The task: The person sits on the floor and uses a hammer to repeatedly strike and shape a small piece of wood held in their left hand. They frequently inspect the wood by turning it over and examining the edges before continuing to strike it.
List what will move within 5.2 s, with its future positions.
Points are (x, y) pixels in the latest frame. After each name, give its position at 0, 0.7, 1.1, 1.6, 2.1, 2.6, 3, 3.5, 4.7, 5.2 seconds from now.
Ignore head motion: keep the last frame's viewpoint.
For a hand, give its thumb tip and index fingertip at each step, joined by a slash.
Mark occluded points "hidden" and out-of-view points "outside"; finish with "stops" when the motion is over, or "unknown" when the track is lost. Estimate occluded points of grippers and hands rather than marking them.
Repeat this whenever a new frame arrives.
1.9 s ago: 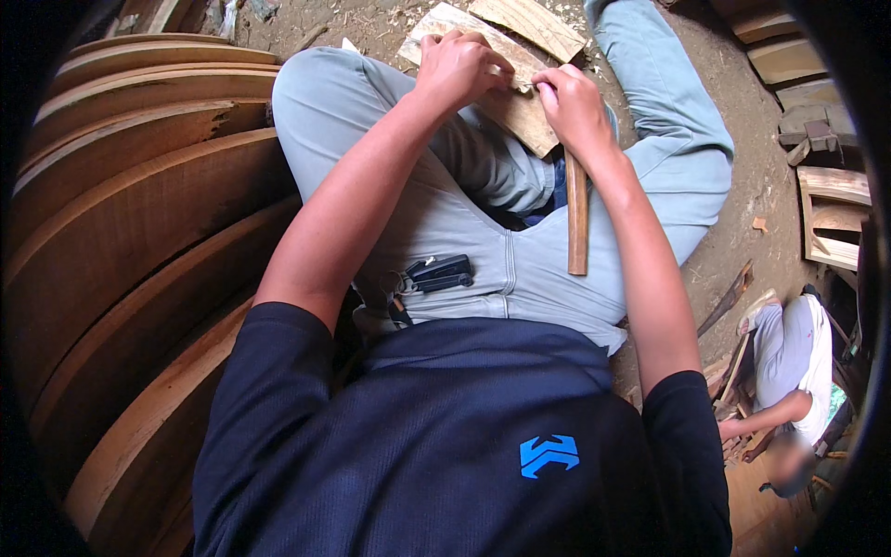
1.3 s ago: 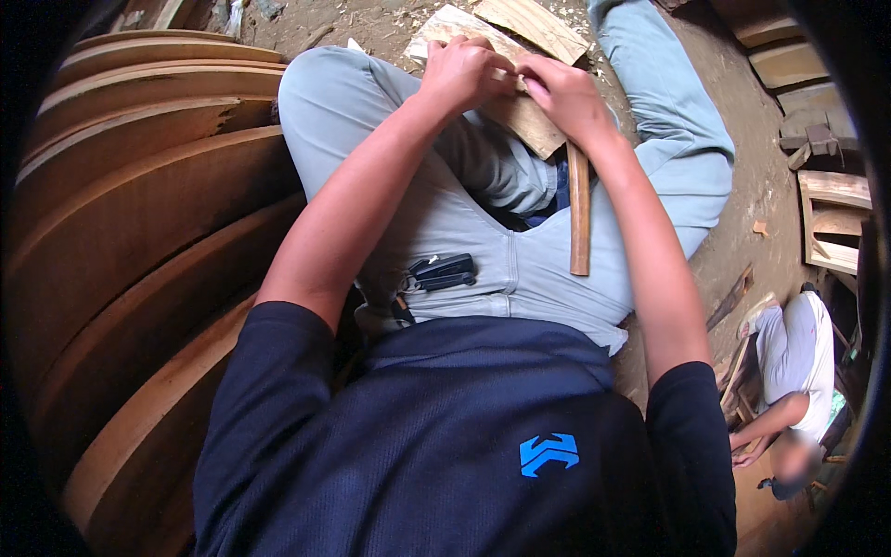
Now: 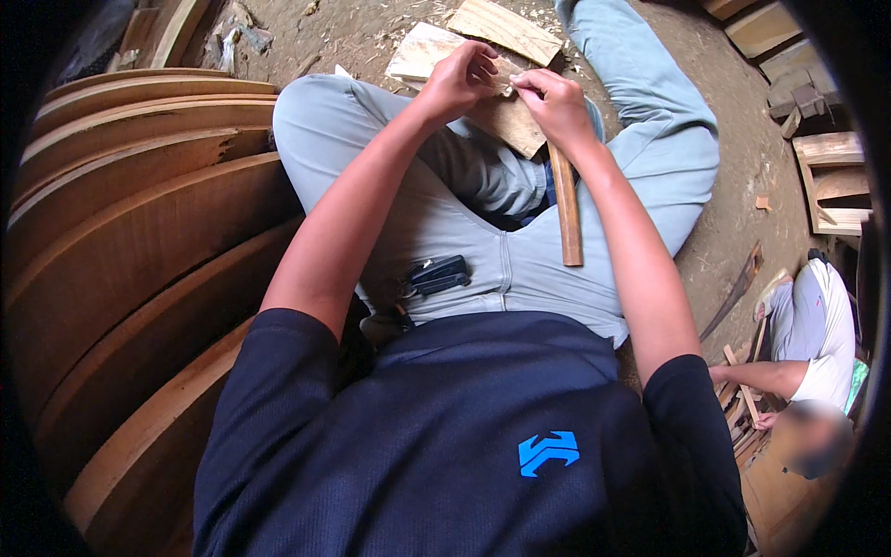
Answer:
claw hammer with wooden handle: (564, 184) (564, 184) (564, 184) (564, 184) (564, 184) (554, 155) (592, 160) (600, 131) (548, 121) (544, 130)
left hand: (495, 89)/(494, 57) (497, 89)/(495, 60) (497, 88)/(496, 64) (464, 90)/(470, 73) (472, 84)/(473, 81) (478, 87)/(474, 82) (503, 94)/(500, 86) stops
right hand: (520, 86)/(516, 79) (520, 85)/(516, 79) (515, 89)/(510, 81) (485, 99)/(486, 95) (482, 97)/(485, 95) (522, 150)/(535, 141) (566, 163)/(570, 148) (577, 144)/(580, 130) (551, 137)/(557, 137) (547, 148)/(557, 146)

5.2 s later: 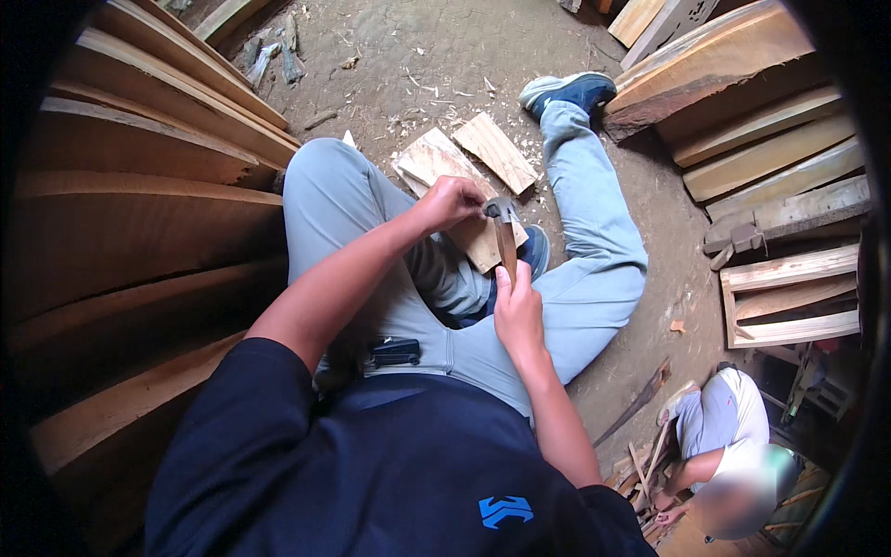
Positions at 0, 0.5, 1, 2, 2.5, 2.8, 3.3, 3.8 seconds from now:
claw hammer with wooden handle: (508, 256) (540, 275) (532, 230) (522, 220) (526, 217) (529, 210) (522, 213) (524, 206)
small narrow wooden stick: (469, 206) (462, 201) (460, 183) stops
left hand: (481, 211)/(484, 203) (457, 203)/(473, 181) (446, 190)/(449, 175) (451, 187)/(454, 170) stops
right hand: (503, 268)/(510, 266) (536, 272)/(535, 284) (529, 235)/(531, 241) (515, 231)/(525, 237) (515, 230)/(524, 237) (519, 225)/(527, 233) (512, 227)/(524, 235) (520, 215)/(528, 225)

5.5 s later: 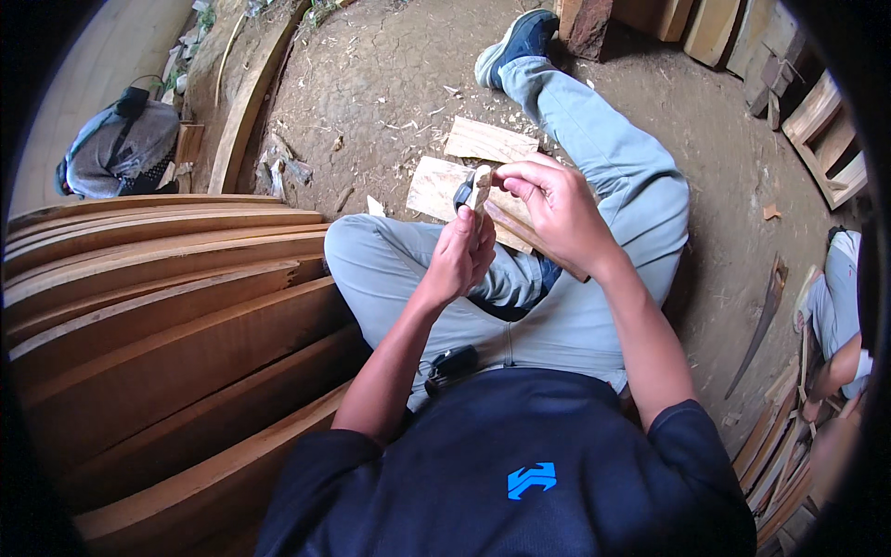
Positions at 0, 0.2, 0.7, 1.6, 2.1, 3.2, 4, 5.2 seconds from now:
claw hammer with wooden handle: (518, 227) (518, 227) (518, 227) (518, 227) (518, 227) (525, 198) (494, 213) (463, 228)
small narrow wooden stick: (476, 209) (479, 209) (489, 233) (490, 247) (481, 249) (475, 240) (490, 238) (491, 234)
left hand: (461, 203)/(481, 240) (465, 203)/(482, 240) (472, 205)/(491, 249) (468, 209)/(495, 254) (469, 208)/(491, 249) (460, 210)/(474, 211) (489, 226)/(503, 243) (491, 222)/(500, 240)
right hand: (513, 181)/(503, 175) (514, 184)/(506, 175) (504, 191)/(503, 156) (499, 173)/(489, 160) (489, 172)/(483, 160) (535, 217)/(538, 207) (522, 232)/(528, 213) (517, 239)/(526, 224)

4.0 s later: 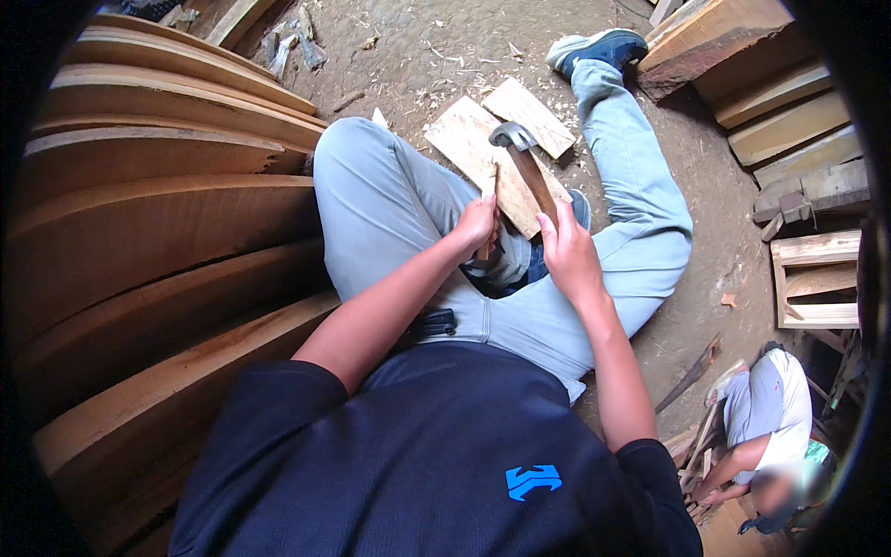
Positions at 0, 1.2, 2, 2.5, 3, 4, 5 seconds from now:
claw hammer with wooden handle: (539, 189) (521, 192) (541, 184) (557, 200) (557, 200) (557, 200) (563, 188)
small narrow wooden stick: (489, 205) (491, 201) (486, 191) (501, 189) (501, 191) (502, 196) (488, 203)
right hand: (543, 217)/(554, 201) (536, 221)/(550, 211) (542, 208)/(563, 188) (534, 154)/(527, 151) (535, 160)/(524, 157) (519, 160)/(526, 160) (567, 209)/(567, 204)

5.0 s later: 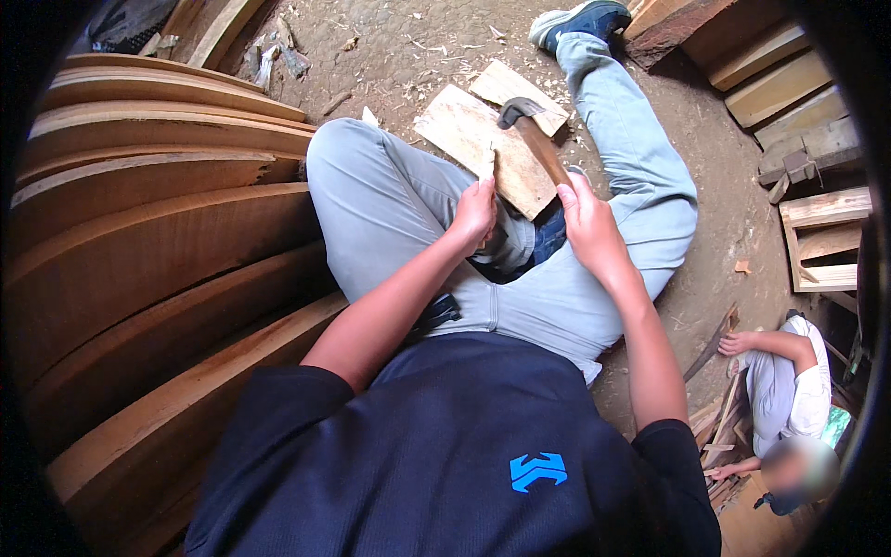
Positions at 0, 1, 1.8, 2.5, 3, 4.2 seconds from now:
claw hammer with wooden handle: (551, 163) (552, 164) (575, 144) (529, 154) (522, 169) (522, 169)
small narrow wooden stick: (486, 188) (483, 186) (483, 188) (475, 173) (497, 161) (497, 188)
left hand: (490, 177)/(494, 197) (490, 178)/(490, 196) (488, 180)/(493, 196) (476, 163)/(482, 190) (509, 174)/(508, 178) (499, 176)/(472, 210)
right hand: (565, 186)/(565, 180) (558, 192)/(567, 191) (569, 184)/(578, 177) (542, 184)/(554, 167) (549, 154)/(552, 146) (532, 175)/(524, 163)

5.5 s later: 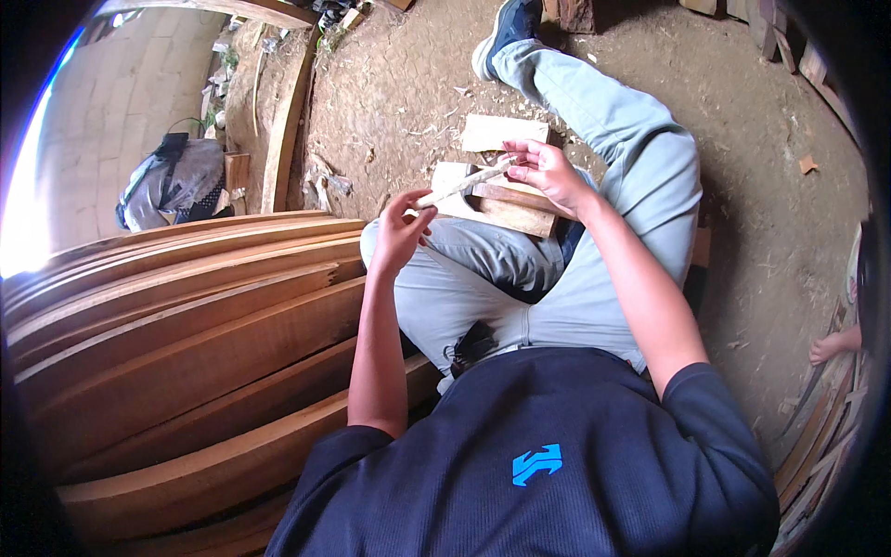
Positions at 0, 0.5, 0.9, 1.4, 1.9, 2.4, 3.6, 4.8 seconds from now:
small narrow wooden stick: (461, 185) (459, 184) (465, 187) (497, 194) (501, 221) (498, 217) (465, 196) (453, 207)
left hand: (438, 210)/(430, 193) (416, 195)/(411, 183) (427, 205)/(425, 199) (478, 229)/(478, 212) (506, 219)/(505, 215) (502, 219)/(507, 227) (413, 205)/(427, 200) (421, 203)/(432, 205)
right hand: (509, 173)/(502, 147) (510, 185)/(500, 149) (516, 176)/(508, 147) (521, 166)/(512, 141) (516, 176)/(504, 149) (511, 174)/(506, 169) (513, 177)/(509, 161) (505, 216)/(498, 199)

